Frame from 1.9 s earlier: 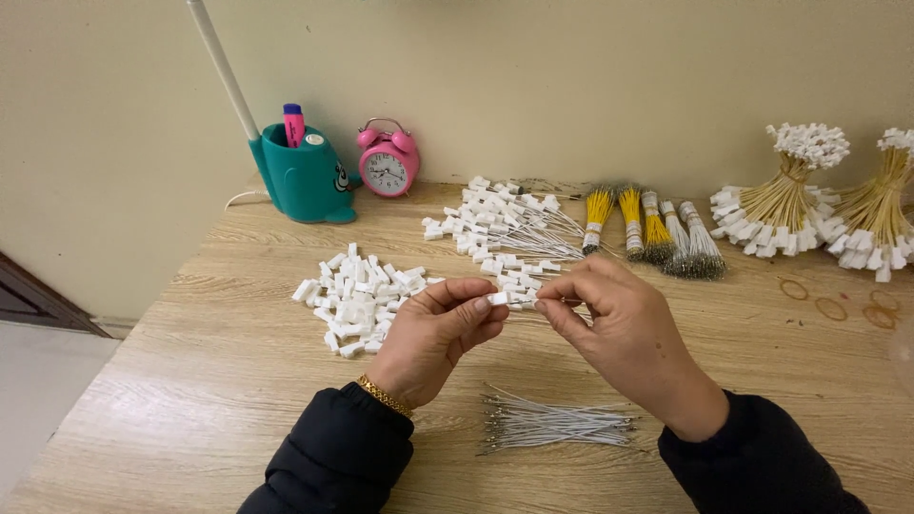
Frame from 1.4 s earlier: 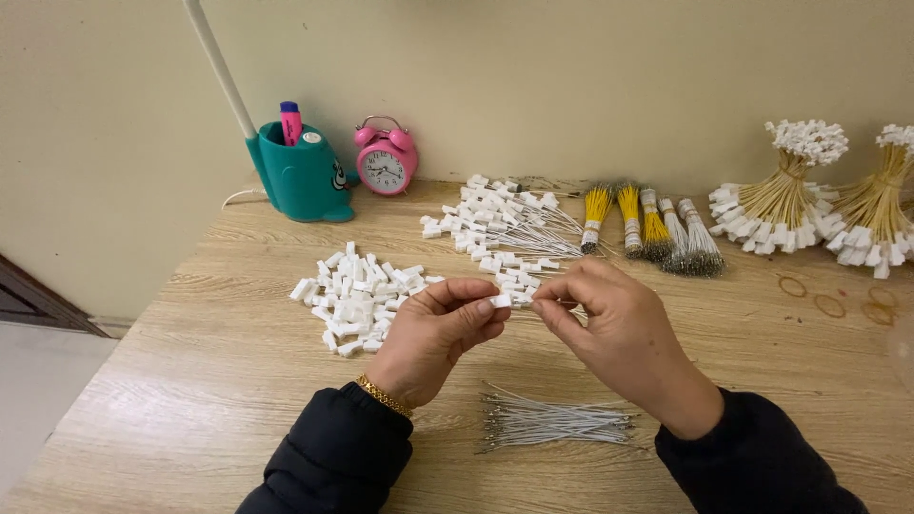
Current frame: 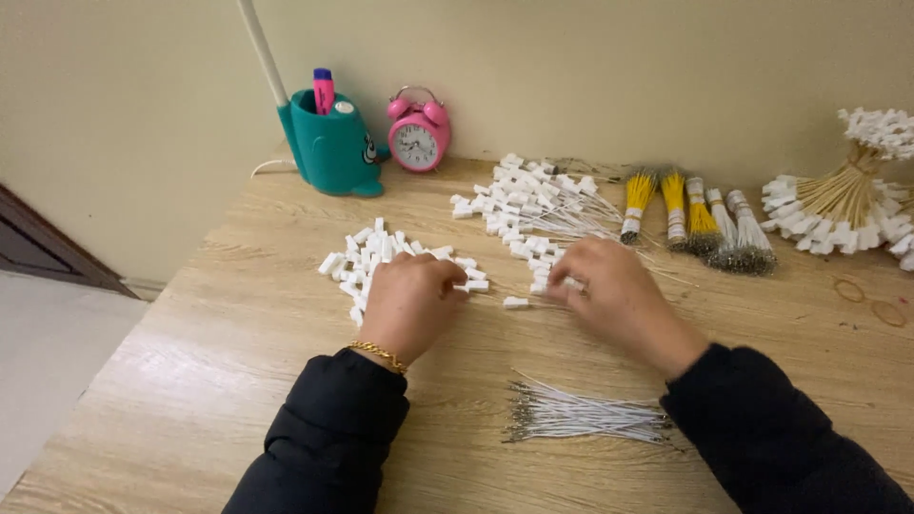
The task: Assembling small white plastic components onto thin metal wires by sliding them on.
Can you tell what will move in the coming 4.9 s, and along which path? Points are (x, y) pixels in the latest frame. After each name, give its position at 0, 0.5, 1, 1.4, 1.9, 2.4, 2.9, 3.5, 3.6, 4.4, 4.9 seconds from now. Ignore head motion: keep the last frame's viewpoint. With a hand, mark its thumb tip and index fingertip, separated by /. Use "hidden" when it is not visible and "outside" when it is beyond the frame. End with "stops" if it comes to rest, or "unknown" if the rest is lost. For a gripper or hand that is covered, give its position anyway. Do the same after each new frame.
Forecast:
thin white wire: (550, 304) (560, 312) (572, 320) stops
small white plastic connector: hidden hidden hidden hidden (516, 277) (532, 277) (537, 289) (540, 294) (537, 293) (531, 288) (539, 294)
thin white wire: hidden hidden hidden (594, 321) (610, 294) (614, 302) (617, 305) (611, 304) (609, 306) (622, 303) (608, 304)
left hand: (460, 288)/(460, 274) (455, 310)/(454, 299) (457, 303)/(458, 306) (452, 305)/(451, 308) (518, 288)/(516, 269) (519, 267)/(527, 270) (523, 273)/(531, 278) (527, 277)/(535, 284) (526, 275)/(534, 282) (520, 273)/(524, 278) (524, 274)/(530, 283)
right hand: (549, 289)/(552, 278) (551, 321)/(546, 317) (537, 382)/(555, 386) (589, 316)/(587, 322) (592, 300)/(585, 298) (586, 301)/(582, 305) (589, 299)/(588, 302) (586, 304)/(582, 306) (586, 305)/(578, 307) (592, 308)/(592, 308) (589, 303)/(591, 309)

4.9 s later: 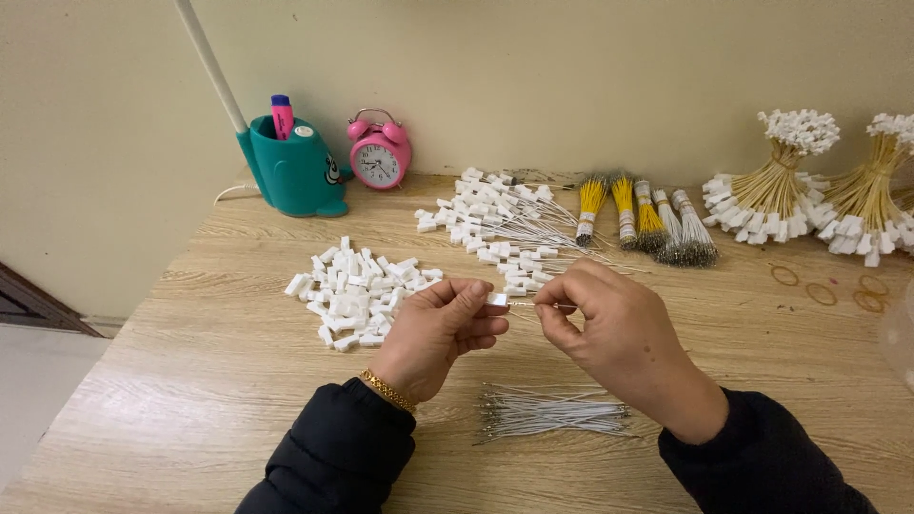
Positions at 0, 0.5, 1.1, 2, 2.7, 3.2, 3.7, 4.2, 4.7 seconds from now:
small white plastic connector: (497, 300) (497, 300) (497, 300) (505, 269) hidden hidden hidden hidden hidden
thin white wire: (557, 304) (558, 304) (552, 312) (547, 271) hidden hidden hidden hidden hidden
small white plastic connector: hidden hidden hidden hidden hidden (464, 260) (482, 264) (483, 265) (492, 271)
thin white wire: hidden hidden hidden hidden hidden (536, 282) (558, 270) (560, 272) (546, 279)
right hand: (540, 305)/(542, 311) (539, 303)/(539, 310) (532, 309)/(532, 316) (524, 276)/(521, 267) (523, 402)/(543, 394) (532, 287)/(523, 295) (532, 270)/(529, 275) (535, 273)/(537, 279) (523, 280)/(525, 284)

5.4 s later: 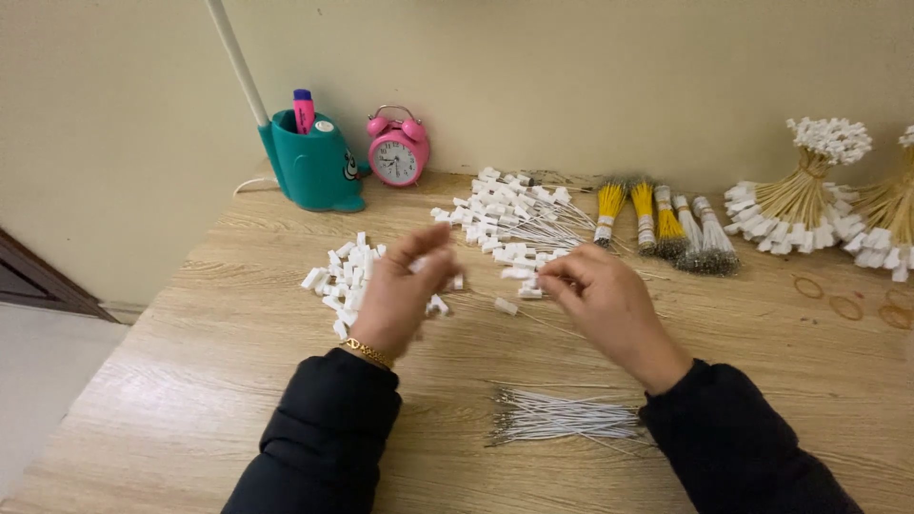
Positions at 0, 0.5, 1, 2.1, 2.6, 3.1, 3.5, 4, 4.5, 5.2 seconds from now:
thin white wire: (570, 291) (577, 303) (583, 314) stops
thin white wire: hidden hidden hidden (577, 281) (579, 287) (574, 291) (563, 293) (561, 293) (559, 296) (556, 302)
left hand: (462, 262)/(461, 237) (442, 303)/(446, 288) (445, 310)/(445, 301) (491, 290)/(503, 268) (493, 288)/(501, 271) stops
right hand: (545, 283)/(544, 284) (554, 312)/(556, 311) (532, 399)/(545, 392) (549, 285)/(547, 286) (551, 290)/(554, 295) (546, 295)/(543, 298) (540, 297)/(541, 300) (539, 295)/(540, 299) (541, 291)/(538, 299) (527, 294)/(529, 301)

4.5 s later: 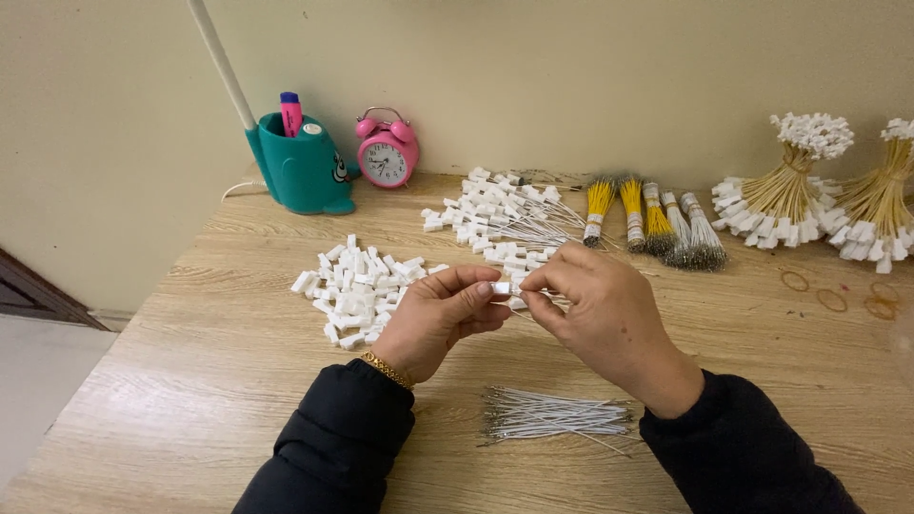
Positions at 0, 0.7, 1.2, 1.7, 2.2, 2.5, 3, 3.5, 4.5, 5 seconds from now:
small white plastic connector: hidden hidden hidden hidden hidden (477, 262) (483, 269) (489, 274) (500, 282) (498, 278)
thin white wire: hidden hidden hidden hidden (517, 335) (558, 276) (560, 283) (565, 284) (548, 289) (542, 283)
left hand: (488, 285)/(497, 276) (486, 284)/(492, 273) (446, 289)/(448, 269) (456, 289)/(449, 285) (457, 270)/(452, 265) (461, 258)/(477, 252) (465, 251)/(490, 260) (471, 257)/(494, 262) (483, 263)/(501, 270) (464, 252)/(476, 258)
right hand: (530, 290)/(527, 298) (517, 293)/(519, 300) (539, 306)/(537, 301) (523, 411)/(541, 400) (523, 341)/(528, 349) (541, 287)/(532, 288) (539, 280)/(536, 287) (544, 279)/(540, 292) (526, 288)/(532, 301) (529, 284)/(530, 292)

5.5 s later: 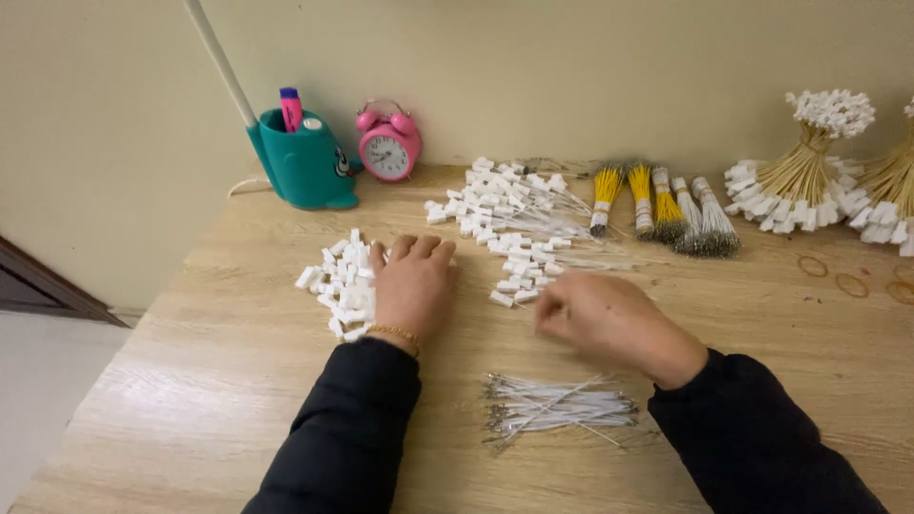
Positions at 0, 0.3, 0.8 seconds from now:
left hand: (450, 267)/(451, 248) (449, 270)/(453, 268) (470, 259)/(475, 244)
right hand: (540, 319)/(537, 313) (526, 392)/(540, 386) (528, 347)/(540, 356)

